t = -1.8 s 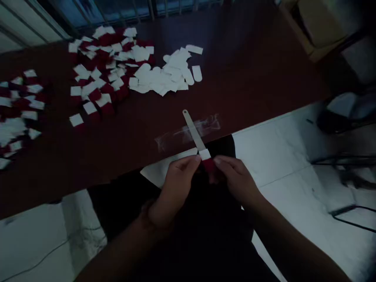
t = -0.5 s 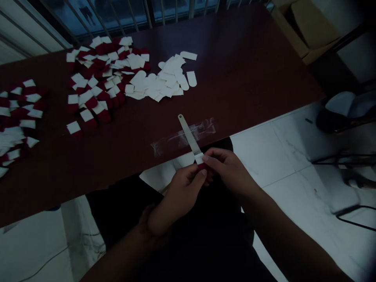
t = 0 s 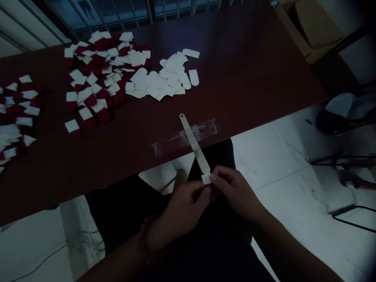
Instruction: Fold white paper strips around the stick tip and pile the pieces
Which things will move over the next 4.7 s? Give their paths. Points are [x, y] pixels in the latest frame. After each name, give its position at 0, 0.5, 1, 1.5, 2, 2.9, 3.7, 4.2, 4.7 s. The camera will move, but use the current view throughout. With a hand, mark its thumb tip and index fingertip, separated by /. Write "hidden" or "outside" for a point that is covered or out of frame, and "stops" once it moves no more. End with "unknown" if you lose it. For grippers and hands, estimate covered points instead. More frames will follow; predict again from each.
red fabric piece with white cuff: [207, 183] [205, 195] [193, 192] [190, 188] [185, 179] [176, 191] [177, 190] [172, 192] [160, 193]
left hand: [210, 185]/[216, 197] [201, 201]/[203, 215] [189, 201]/[196, 213] [192, 202]/[193, 198] [183, 193]/[182, 197] [168, 180]/[172, 192] [167, 181]/[172, 189] [163, 180]/[167, 190] [158, 192]/[159, 197]
right hand: [207, 174]/[212, 185] [204, 190]/[206, 194] [197, 191]/[195, 198] [188, 178]/[196, 193] [185, 183]/[184, 197] [168, 203]/[166, 211] [165, 204]/[161, 209] [171, 195]/[157, 205] [162, 204]/[154, 202]

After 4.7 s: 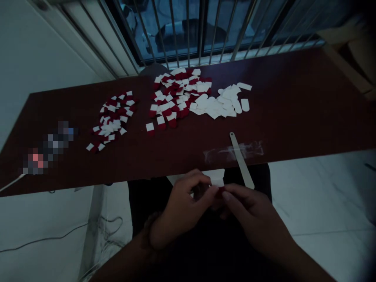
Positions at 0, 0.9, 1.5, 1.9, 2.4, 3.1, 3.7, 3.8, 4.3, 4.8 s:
red fabric piece with white cuff: [100, 148] [100, 148] [137, 165] [166, 179] [246, 193] [250, 191] [250, 186] [249, 179] stops
left hand: [217, 188]/[215, 192] [123, 162]/[125, 160] [97, 149]/[97, 146] [155, 177]/[157, 177] [246, 190]/[245, 192] [252, 190]/[249, 193] [253, 181]/[248, 186] [252, 174]/[247, 181] [248, 170]/[244, 178] [248, 171]/[248, 185]
right hand: [222, 197]/[210, 196] [270, 138]/[267, 135] [270, 138]/[265, 136] [270, 137]/[265, 134] [260, 200]/[258, 193] [252, 189]/[252, 192] [251, 181]/[250, 184] [249, 173]/[247, 177] [252, 173]/[251, 183] [251, 181]/[244, 189]

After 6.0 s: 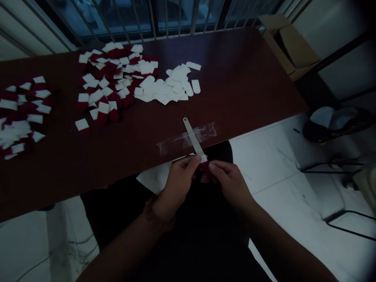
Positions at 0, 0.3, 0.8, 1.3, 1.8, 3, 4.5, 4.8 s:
white rounded paper strip: hidden hidden hidden [188, 88] [181, 181] [201, 151] hidden hidden
left hand: [201, 155]/[206, 164] [197, 156]/[205, 161] [161, 190]/[167, 190] [154, 196]/[161, 197] [157, 190]/[173, 192] [203, 158]/[209, 161] [197, 156]/[205, 162] [207, 162]/[205, 169]
right hand: [207, 163]/[203, 175] [211, 163]/[204, 173] [192, 101]/[190, 76] [192, 90]/[189, 89] [188, 180]/[184, 179] [200, 147]/[193, 144] [222, 153]/[214, 149] [208, 163]/[207, 171]

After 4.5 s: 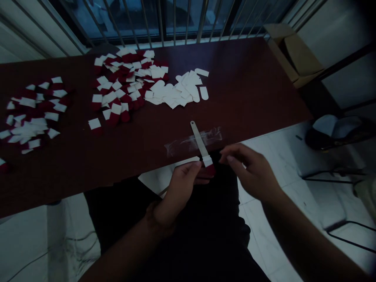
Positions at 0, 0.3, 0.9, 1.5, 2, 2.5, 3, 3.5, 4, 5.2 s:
left hand: [204, 159]/[210, 165] [212, 165]/[211, 172] [204, 167]/[209, 156] [203, 164]/[208, 154] [203, 165]/[211, 156] [209, 164]/[211, 177] [209, 167]/[207, 162] [208, 169]/[205, 161] [200, 164]/[202, 159] [195, 163]/[198, 165]
right hand: [228, 157]/[220, 153] [213, 166]/[212, 174] [211, 170]/[205, 179] [207, 160]/[207, 172] [206, 156]/[201, 165] [212, 168]/[208, 185] [211, 170]/[210, 187] [210, 166]/[209, 178] [212, 159]/[211, 158] [215, 157]/[212, 156]

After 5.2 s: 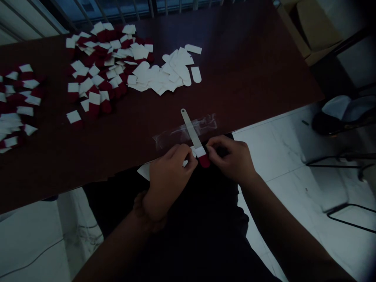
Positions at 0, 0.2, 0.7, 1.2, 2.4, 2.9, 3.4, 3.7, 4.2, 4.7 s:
red fabric piece with white cuff: [203, 157] [203, 157] [202, 155] [202, 157] [202, 156] [202, 157] [203, 157] [205, 198] [139, 164] hidden
left hand: [187, 155]/[190, 158] [185, 156]/[188, 156] [207, 152]/[207, 159] [198, 153]/[198, 166] [203, 156]/[203, 163] [196, 154]/[197, 168] [200, 161]/[206, 159] [206, 195]/[210, 195] [140, 197]/[151, 184] [72, 207]/[89, 196]
right hand: [209, 149]/[206, 147] [210, 148]/[207, 148] [203, 157]/[200, 170] [204, 158]/[198, 170] [206, 159]/[201, 173] [208, 154]/[201, 170] [206, 154]/[202, 172] [208, 198]/[211, 215] [133, 160]/[140, 172] [122, 144]/[134, 150]

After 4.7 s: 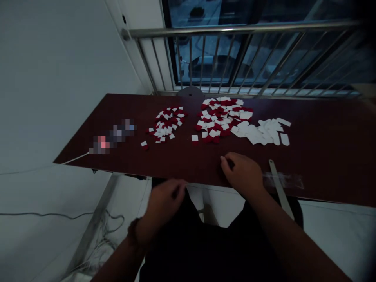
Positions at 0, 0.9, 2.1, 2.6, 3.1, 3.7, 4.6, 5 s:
red fabric piece with white cuff: [145, 145] [244, 224] [284, 218] [287, 219] [288, 218] [284, 205] [287, 205] [289, 206]
left hand: [182, 187]/[186, 185] [240, 222]/[246, 223] [290, 216]/[284, 220] [292, 215]/[288, 221] [295, 215]/[288, 221] [285, 192]/[279, 205] [281, 199]/[291, 210] [281, 197]/[290, 211]
right hand: [222, 161]/[226, 168] [247, 225]/[243, 227] [288, 215]/[288, 222] [291, 213]/[291, 220] [291, 212]/[291, 219] [296, 199]/[288, 205] [275, 140]/[268, 133] [276, 141]/[272, 136]

